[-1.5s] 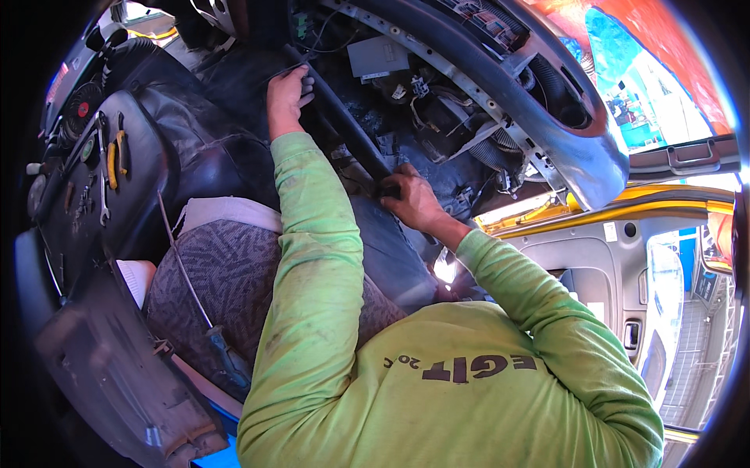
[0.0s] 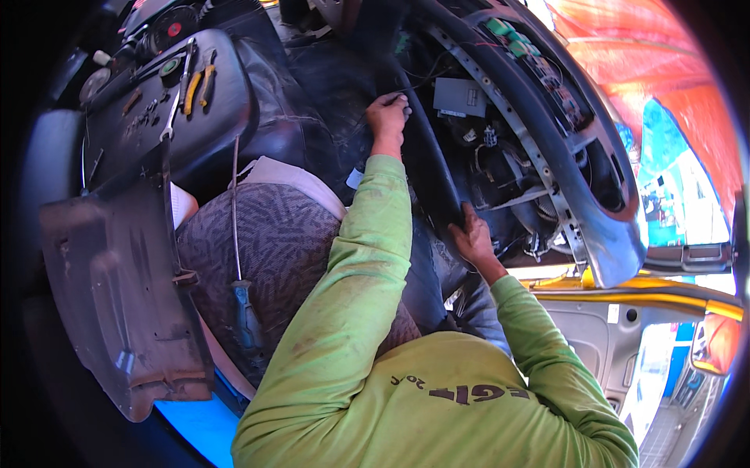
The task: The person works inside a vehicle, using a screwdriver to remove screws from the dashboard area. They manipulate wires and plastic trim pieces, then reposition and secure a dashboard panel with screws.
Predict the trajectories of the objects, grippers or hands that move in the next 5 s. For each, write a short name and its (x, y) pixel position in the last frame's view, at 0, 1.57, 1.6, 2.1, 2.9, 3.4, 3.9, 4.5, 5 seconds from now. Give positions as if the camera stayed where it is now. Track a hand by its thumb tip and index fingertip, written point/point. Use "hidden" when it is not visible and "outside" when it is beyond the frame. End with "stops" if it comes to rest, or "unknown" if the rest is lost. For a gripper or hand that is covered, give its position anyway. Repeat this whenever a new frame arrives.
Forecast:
black plastic dashboard panel: (429, 164) (464, 146) (463, 146) (456, 144) (422, 137) (424, 138) (425, 141) (448, 173) (456, 163)
left hand: (404, 97)/(402, 94) (412, 65)/(409, 59) (411, 65)/(408, 59) (401, 65)/(398, 59) (378, 81)/(378, 77) (379, 84)/(378, 80) (377, 83)/(361, 75) (394, 87)/(383, 72) (410, 83)/(403, 87)
right hand: (453, 226)/(462, 206) (518, 207)/(522, 181) (518, 207)/(521, 181) (509, 207)/(512, 181) (472, 228)/(472, 209) (472, 227)/(474, 211) (491, 235)/(490, 211) (501, 237)/(502, 207) (511, 214)/(511, 186)

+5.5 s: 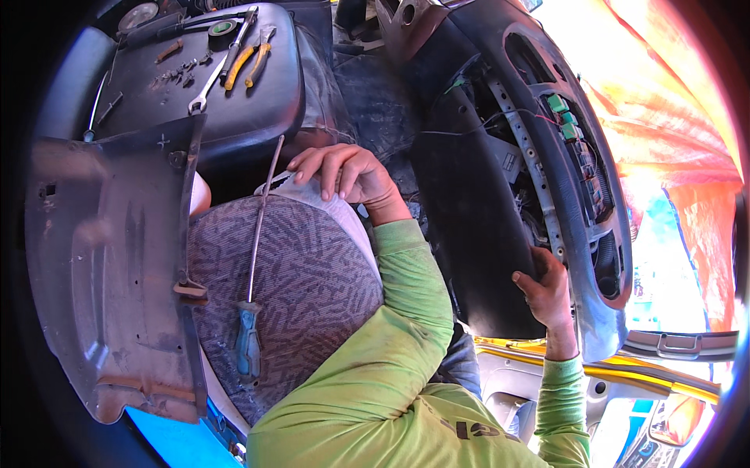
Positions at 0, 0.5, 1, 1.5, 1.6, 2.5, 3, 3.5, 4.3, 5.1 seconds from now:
black plastic dashboard panel: (477, 216) (474, 211) (482, 214) (487, 218) (490, 225) (485, 211) (474, 204) (472, 198) (463, 212) (460, 213)
long blue-handled screwdriver: (253, 269) (253, 269) (234, 259) (346, 152) (410, 132) (421, 72) (374, 58) (354, 88) (379, 101) (375, 101)
left hand: (329, 144)/(339, 141) (343, 124)/(353, 120) (297, 121)/(307, 117) (323, 102)/(335, 101) (333, 94)/(345, 94) (410, 71)/(402, 69) (342, 70)/(338, 63) (313, 96)/(309, 87) (344, 110)/(345, 96) (349, 109)/(347, 98)
right hand: (517, 277)/(523, 252) (518, 275)/(524, 248) (521, 275)/(531, 254) (520, 283)/(535, 258) (519, 283)/(535, 259) (511, 291)/(520, 266) (497, 294)/(508, 268) (494, 295)/(506, 268) (512, 295)/(517, 274) (512, 294)/(519, 274)

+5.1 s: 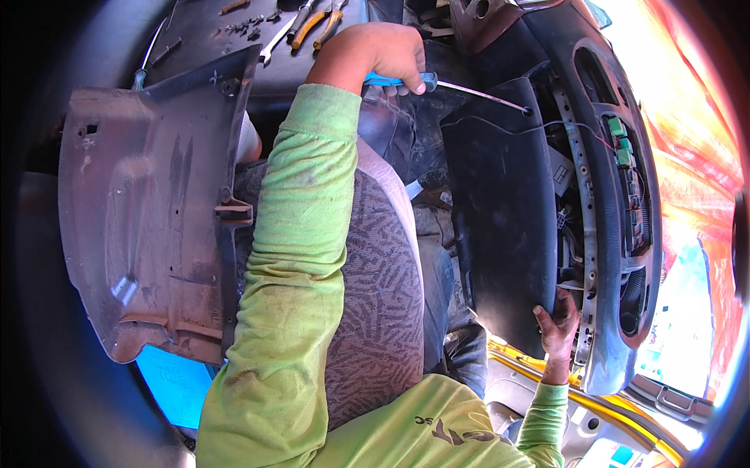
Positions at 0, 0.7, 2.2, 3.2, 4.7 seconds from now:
black plastic dashboard panel: (505, 214) (543, 205) (554, 206) (566, 192) (549, 188)
long blue-handled screwdriver: (446, 85) (468, 78) (483, 83) (512, 86) (457, 53)
left hand: (416, 89)/(415, 78) (431, 86)/(431, 73) (451, 92)/(448, 80) (479, 91)/(470, 83) (449, 16)/(443, 18)
right hand: (537, 307)/(548, 289) (559, 293)/(575, 268) (573, 278)/(590, 257) (578, 235)/(592, 210) (449, 79)/(456, 71)

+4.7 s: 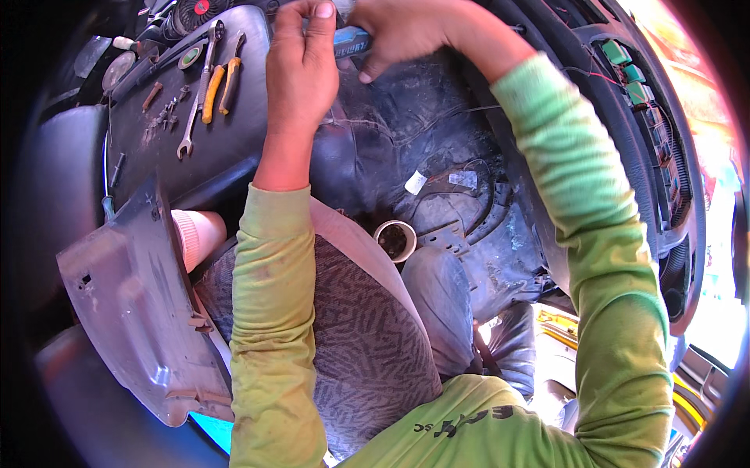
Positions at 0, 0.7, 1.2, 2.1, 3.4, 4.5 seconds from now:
long blue-handled screwdriver: (366, 39) (397, 40) (402, 45) (412, 55) (422, 11) (389, 46)
left hand: (321, 8)/(328, 8) (338, 14)/outside (350, 26)/outside (378, 60)/outside outside outside
right hand: (373, 72)/(382, 56) (374, 54)/(367, 40) (351, 83)/(330, 65) (350, 99)/(334, 95) (347, 48)/(334, 39) (350, 67)/(344, 56)

